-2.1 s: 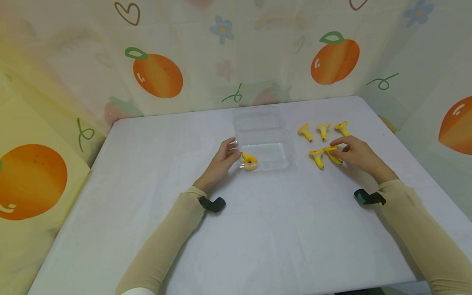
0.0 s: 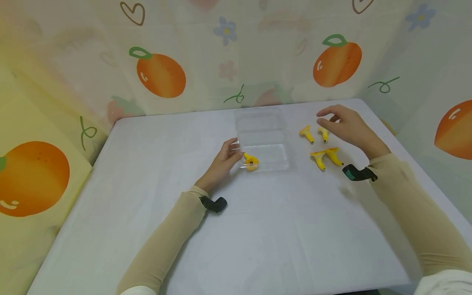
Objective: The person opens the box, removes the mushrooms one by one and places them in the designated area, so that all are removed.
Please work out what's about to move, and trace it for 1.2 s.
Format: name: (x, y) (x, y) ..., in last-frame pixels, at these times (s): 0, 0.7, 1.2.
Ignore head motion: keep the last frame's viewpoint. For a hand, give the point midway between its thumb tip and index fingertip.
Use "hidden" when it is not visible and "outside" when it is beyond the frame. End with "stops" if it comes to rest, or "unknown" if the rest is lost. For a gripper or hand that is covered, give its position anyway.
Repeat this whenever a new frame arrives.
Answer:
right hand: (312, 119) (295, 114) (279, 113)

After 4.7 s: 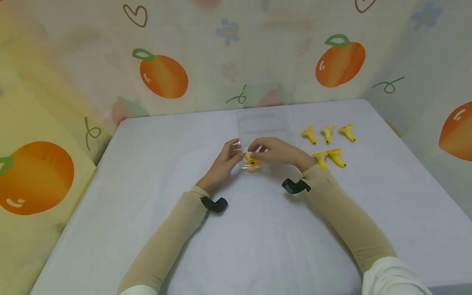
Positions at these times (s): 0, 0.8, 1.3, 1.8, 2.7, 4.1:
yellow toy mushroom: (252, 163) (253, 163) (255, 162) (258, 157) (257, 155) (259, 145)

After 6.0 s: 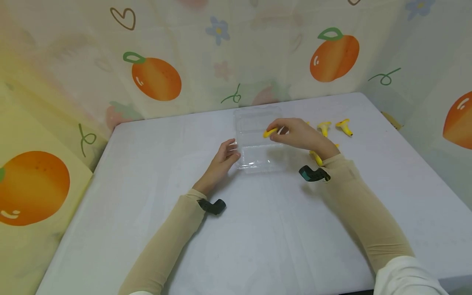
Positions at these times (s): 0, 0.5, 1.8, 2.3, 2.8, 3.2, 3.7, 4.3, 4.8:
yellow toy mushroom: (272, 133) (280, 128) (297, 117) (304, 115) (312, 110) (319, 109) (328, 110) (338, 113) (346, 116)
right hand: (265, 136) (272, 131) (288, 121) (297, 118) (303, 113) (309, 112) (319, 114) (327, 115) (335, 118)

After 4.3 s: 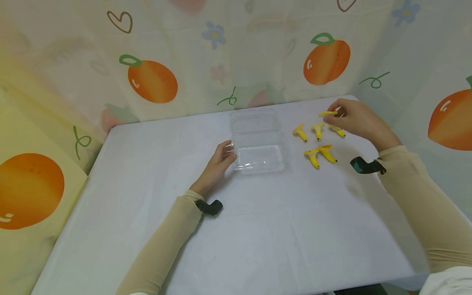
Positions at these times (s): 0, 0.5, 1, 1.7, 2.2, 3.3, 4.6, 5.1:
yellow toy mushroom: (330, 115) (339, 118) (343, 123) (346, 128) (350, 131) (351, 140) (347, 148) (346, 149)
right hand: (320, 117) (328, 120) (331, 121) (335, 125) (339, 130) (341, 138) (340, 145) (341, 145)

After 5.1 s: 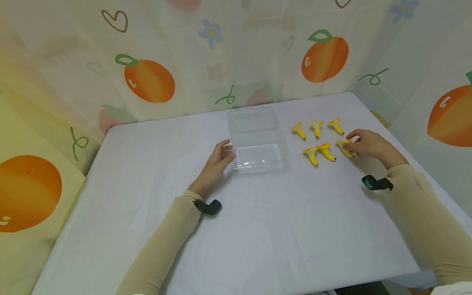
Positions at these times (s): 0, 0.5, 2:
right hand: (340, 143) (341, 143) (333, 130)

